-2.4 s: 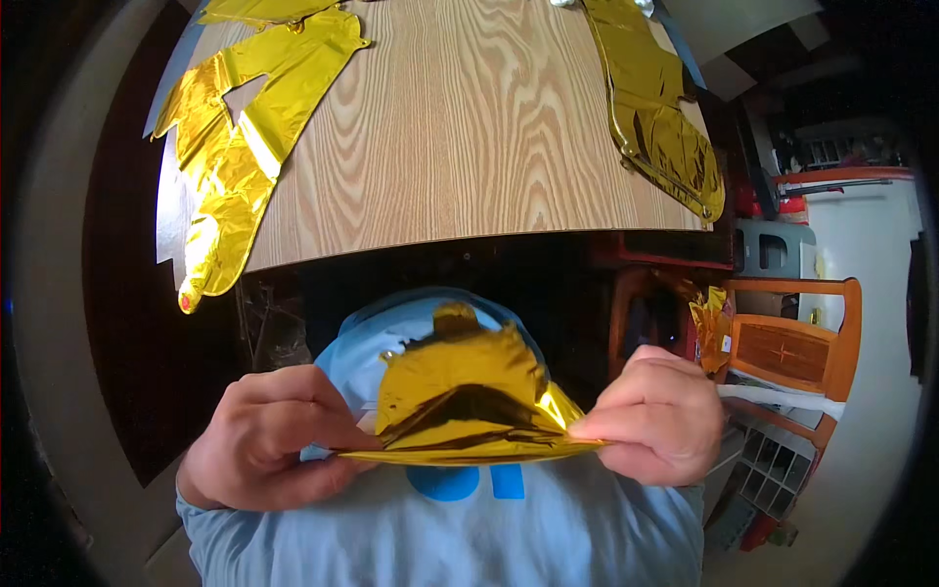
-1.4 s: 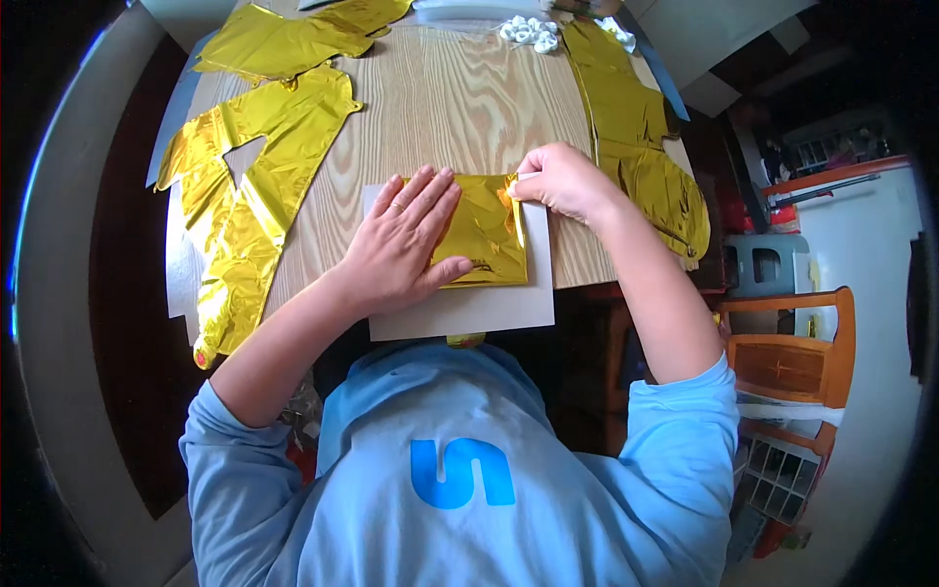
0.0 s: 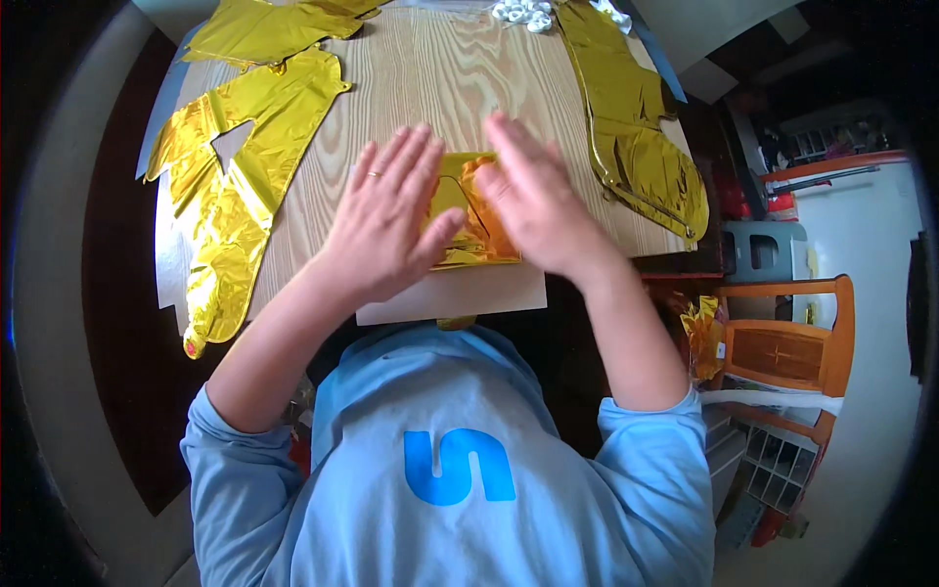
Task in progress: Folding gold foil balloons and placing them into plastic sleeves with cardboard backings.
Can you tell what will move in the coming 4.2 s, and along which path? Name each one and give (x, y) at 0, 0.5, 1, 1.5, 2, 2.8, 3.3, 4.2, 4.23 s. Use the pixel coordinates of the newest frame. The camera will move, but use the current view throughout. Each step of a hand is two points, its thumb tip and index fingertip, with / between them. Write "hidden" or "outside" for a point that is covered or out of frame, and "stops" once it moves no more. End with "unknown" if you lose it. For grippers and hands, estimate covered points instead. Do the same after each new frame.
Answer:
folded gold foil balloon: (455, 211) (442, 217) (451, 216) (451, 217) (447, 226) (428, 211) (448, 221) (455, 209) (455, 210)
cardboard backing card: (452, 247) (452, 247) (452, 247) (501, 309) (589, 63) (413, 198) (437, 206) (449, 192) (449, 192)
left hand: (451, 213)/(435, 137) (442, 241)/(427, 163) (467, 217)/(437, 152) (467, 227)/(437, 155) (464, 231)/(431, 157) (382, 229)/(340, 157) (411, 283)/(419, 198) (402, 250)/(418, 202) (402, 250)/(417, 203)
right hand: (477, 167)/(494, 115) (447, 229)/(472, 162) (543, 290)/(554, 307) (582, 332)/(569, 330) (622, 140)/(618, 146) (459, 157)/(438, 129) (490, 180)/(474, 144) (542, 31)/(541, 30) (540, 32)/(541, 31)

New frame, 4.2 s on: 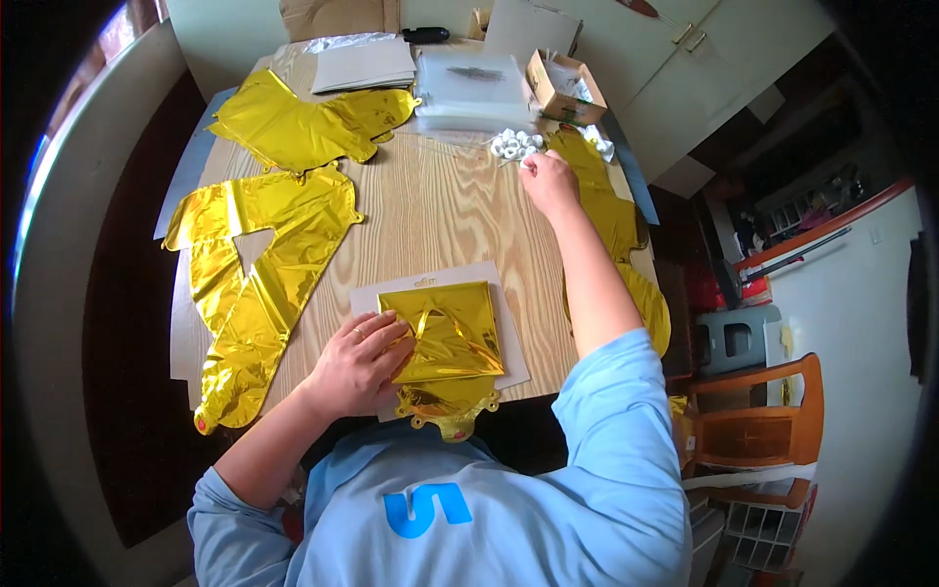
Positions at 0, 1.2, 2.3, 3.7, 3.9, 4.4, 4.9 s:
folded gold foil balloon: (443, 345) (445, 358) (449, 321) (438, 333) stops
small white ribbon roll: (524, 163) (405, 333) hidden hidden hidden hidden hidden
left hand: (397, 374)/(413, 338) (396, 317)/(400, 305) (403, 315)/(389, 311) (428, 379)/(393, 307) (445, 367)/(411, 294) (420, 363)/(384, 281) (424, 350)/(402, 283)
right hand: (526, 167)/(526, 165) (484, 407)/(476, 389) (394, 385)/(389, 356) (474, 311)/(470, 273) (457, 318)/(463, 271) (477, 312)/(487, 256) (477, 299)/(477, 261)

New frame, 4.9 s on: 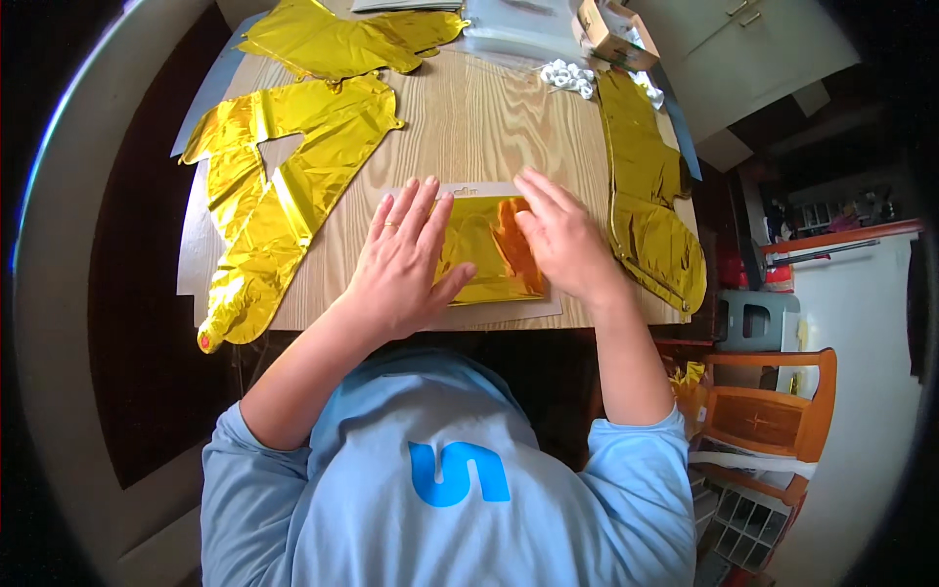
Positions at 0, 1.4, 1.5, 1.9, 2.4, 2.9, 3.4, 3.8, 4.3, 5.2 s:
right hand: (522, 216)/(525, 178) (533, 219)/(531, 220) (533, 218)/(530, 221) (529, 220)/(526, 232) (536, 217)/(542, 205) (537, 218)/(537, 209) (537, 210)/(536, 205) (536, 216)/(537, 208) (539, 215)/(534, 207) (534, 215)/(531, 221)

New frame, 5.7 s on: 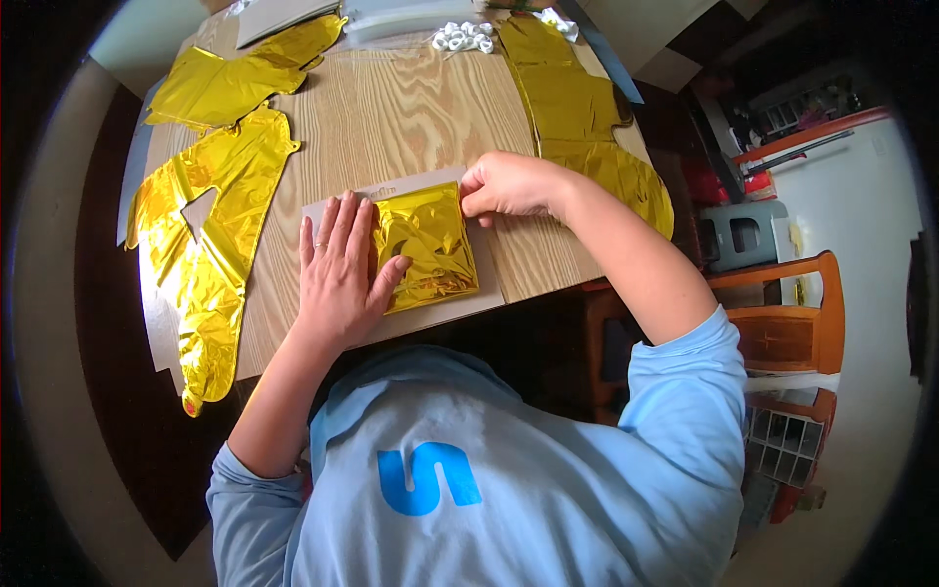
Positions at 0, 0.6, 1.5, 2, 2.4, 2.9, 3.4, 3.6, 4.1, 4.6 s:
folded gold foil balloon: (412, 249) (413, 252) (411, 250) (410, 252) (411, 251) (413, 254) (417, 255) (409, 260) (396, 262) (399, 253)
right hand: (464, 210)/(457, 218) (463, 221)/(455, 225) (472, 213)/(483, 220) (440, 242)/(443, 184) (484, 241)/(472, 217) (478, 231)/(467, 202) (428, 267)/(442, 194) (455, 232)/(465, 171) (411, 261)/(428, 191) (412, 262)/(421, 189)

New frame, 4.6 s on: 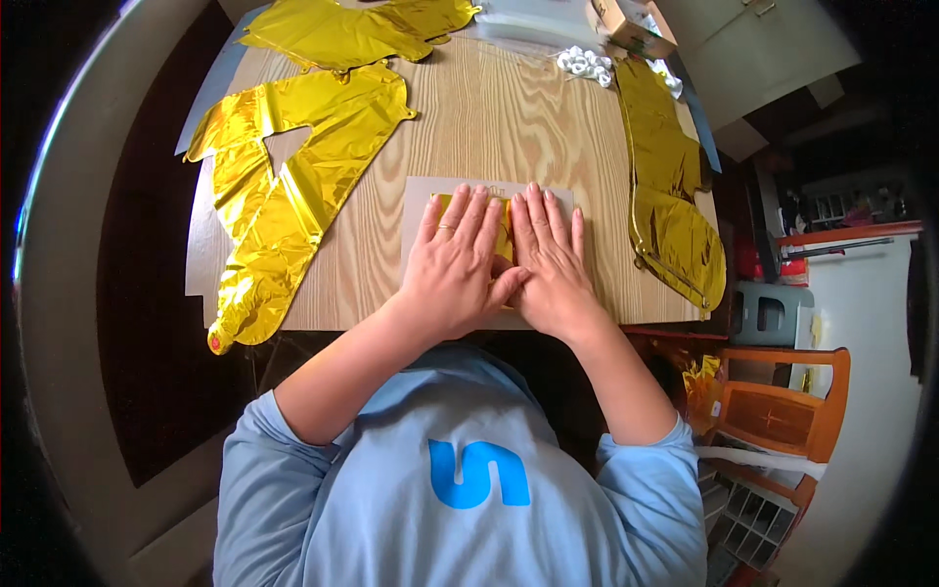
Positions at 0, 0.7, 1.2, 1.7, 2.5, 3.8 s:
left hand: (516, 275)/(494, 202) (453, 244)/(438, 174) (479, 272)/(469, 206) (480, 279)/(458, 202) (484, 275)/(456, 190) (472, 281)/(450, 204)
right hand: (494, 262)/(521, 196) (559, 223)/(558, 181) (491, 266)/(523, 209) (486, 264)/(520, 202) (531, 239)/(556, 181) (560, 54)/(565, 63)

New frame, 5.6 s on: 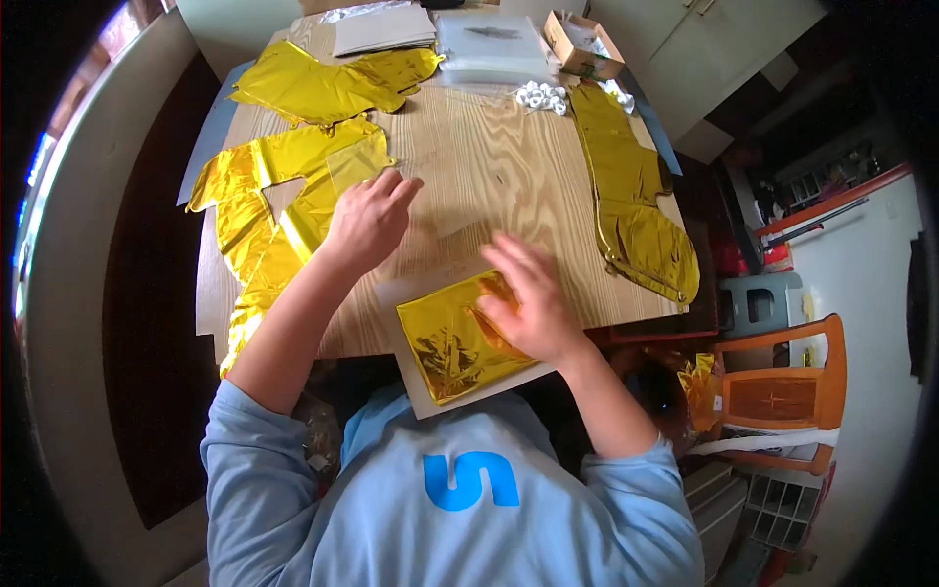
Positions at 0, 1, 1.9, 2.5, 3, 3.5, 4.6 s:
cardboard backing card: (468, 335) (472, 354) (486, 325) (476, 319) (479, 327) (476, 327) (476, 346)
clear plastic sleeve: (411, 188) (445, 209) (440, 200) (452, 197) (464, 197) (465, 204) (459, 210)
left hand: (400, 202)/(416, 182) (432, 260)/(437, 246) (418, 246)/(424, 238) (439, 247)/(434, 238) (436, 240)/(432, 235) (437, 257)/(444, 242) (415, 253)/(411, 247)
right hand: (497, 296)/(503, 254) (516, 356)/(504, 336) (506, 350)/(513, 328) (490, 350)/(495, 333) (494, 350)/(489, 340) (492, 349)/(486, 343) (500, 368)/(499, 349)

